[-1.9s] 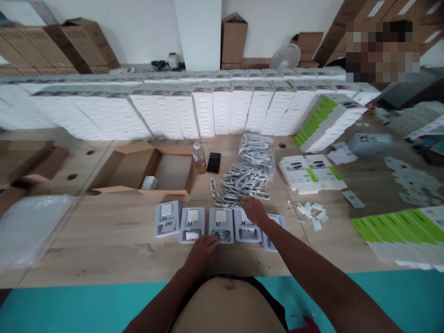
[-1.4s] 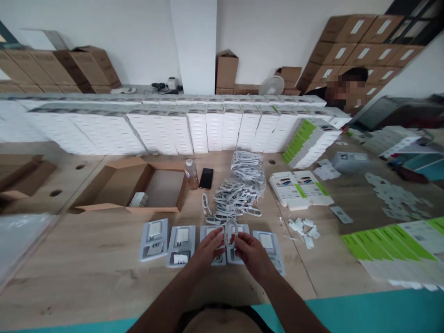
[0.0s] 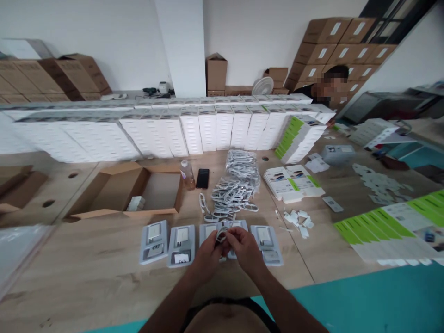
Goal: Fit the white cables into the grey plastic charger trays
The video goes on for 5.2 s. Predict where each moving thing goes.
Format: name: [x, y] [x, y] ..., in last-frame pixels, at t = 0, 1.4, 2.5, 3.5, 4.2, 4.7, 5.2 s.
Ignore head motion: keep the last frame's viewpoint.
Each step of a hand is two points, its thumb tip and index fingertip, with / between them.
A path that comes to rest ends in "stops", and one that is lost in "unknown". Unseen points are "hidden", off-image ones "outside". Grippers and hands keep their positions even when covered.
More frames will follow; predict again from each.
coiled white cable: [223, 235] [221, 248] [265, 241] [241, 252] stops
coiled white cable: [250, 208] [250, 208] [250, 208] [250, 208] [257, 213] [238, 239] [231, 246]
left hand: [224, 243]/[227, 243] [225, 256]/[225, 258] [240, 254]/[240, 246] [237, 265]/[243, 260] [242, 234]/[245, 240] [248, 247]/[243, 250] [237, 253]/[236, 255]
right hand: [226, 231]/[225, 237] [228, 241]/[227, 246] [272, 245]/[271, 242] [246, 260]/[245, 261] [265, 216]/[267, 218] [248, 235]/[245, 233] [239, 242]/[241, 245]

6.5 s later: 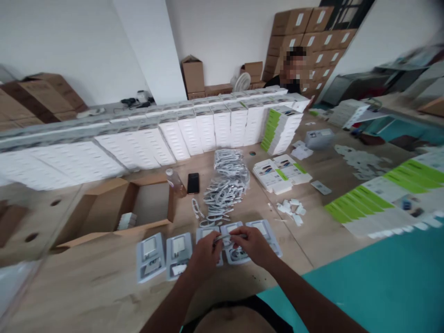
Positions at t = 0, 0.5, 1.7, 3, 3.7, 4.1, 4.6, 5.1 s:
coiled white cable: [225, 239] [226, 240] [274, 249] hidden hidden [256, 255] stops
coiled white cable: [207, 223] [207, 223] [207, 223] [208, 224] [188, 231] [165, 280] [163, 273] [162, 270]
left hand: [225, 241]/[227, 243] [220, 242]/[223, 243] [269, 260]/[273, 254] [226, 310]/[227, 287] [146, 276]/[166, 276] [140, 281]/[157, 282] [150, 265]/[159, 277] [140, 275]/[152, 274]
right hand: [234, 238]/[231, 237] [235, 237]/[235, 239] [283, 255]/[280, 255] [214, 225]/[212, 226] [185, 239]/[183, 239] [161, 275]/[159, 268] [162, 268]/[164, 273] [157, 274]/[158, 267]

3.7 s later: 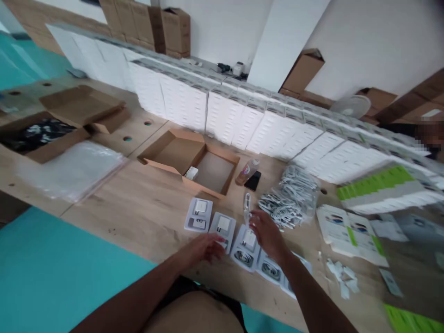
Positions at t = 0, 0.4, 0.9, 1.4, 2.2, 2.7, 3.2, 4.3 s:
coiled white cable: [248, 218] [227, 246] [222, 238] [224, 236] [227, 240] [223, 242] [226, 242] [221, 242]
left hand: [218, 233]/[225, 243] [221, 237]/[227, 245] [221, 226]/[220, 239] [218, 231]/[220, 235] [224, 240]/[223, 246] [223, 241]/[221, 248] [222, 237]/[227, 230] [192, 235]/[200, 228]
right hand: [252, 226]/[248, 224] [235, 244]/[231, 235] [234, 238]/[232, 242] [228, 239]/[227, 233] [238, 244]/[236, 248] [229, 242]/[226, 246] [237, 251]/[236, 247] [250, 210]/[251, 207]

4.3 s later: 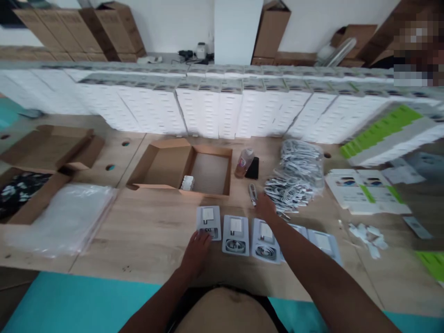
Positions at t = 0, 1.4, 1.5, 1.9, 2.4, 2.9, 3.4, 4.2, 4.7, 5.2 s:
coiled white cable: [253, 194] [237, 235] [239, 236] [239, 240] [236, 240] [236, 242] [237, 242] [215, 240] [208, 234] [206, 238]
left hand: [206, 248]/[213, 238] [242, 248]/[240, 246] [240, 247]/[239, 247] [235, 251]/[242, 235] [230, 242]/[232, 247] [232, 250]/[233, 254] [232, 247]/[233, 252] [208, 242]/[218, 237] [199, 247]/[206, 235] [202, 232]/[205, 232]
right hand: [258, 202]/[258, 199] [241, 240]/[242, 236] [245, 241]/[247, 229] [247, 243]/[243, 233] [246, 245]/[247, 247] [239, 238]/[241, 242] [243, 238]/[243, 241] [220, 243]/[218, 240] [215, 241]/[214, 240] [210, 242]/[208, 238]

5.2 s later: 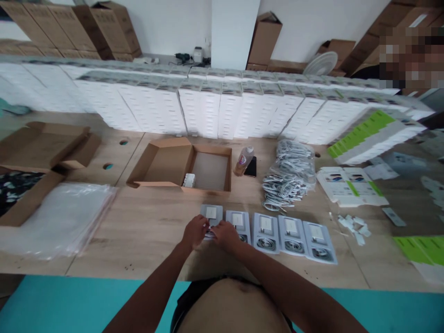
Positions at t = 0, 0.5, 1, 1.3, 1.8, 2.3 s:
coiled white cable: [210, 232] [214, 235] [209, 238] [221, 233] [209, 234] [210, 236]
small printed label card: hidden [212, 225] [208, 228] [211, 238] hidden hidden
left hand: [207, 226]/[209, 226] [207, 225]/[210, 226] [203, 226]/[207, 227] [206, 234]/[207, 237] [199, 239]/[207, 234] [201, 248]/[210, 236]
right hand: [214, 236]/[212, 233] [225, 237]/[219, 235] [216, 241]/[213, 237] [226, 239]/[225, 234] [215, 238]/[215, 240] [213, 244]/[211, 237]

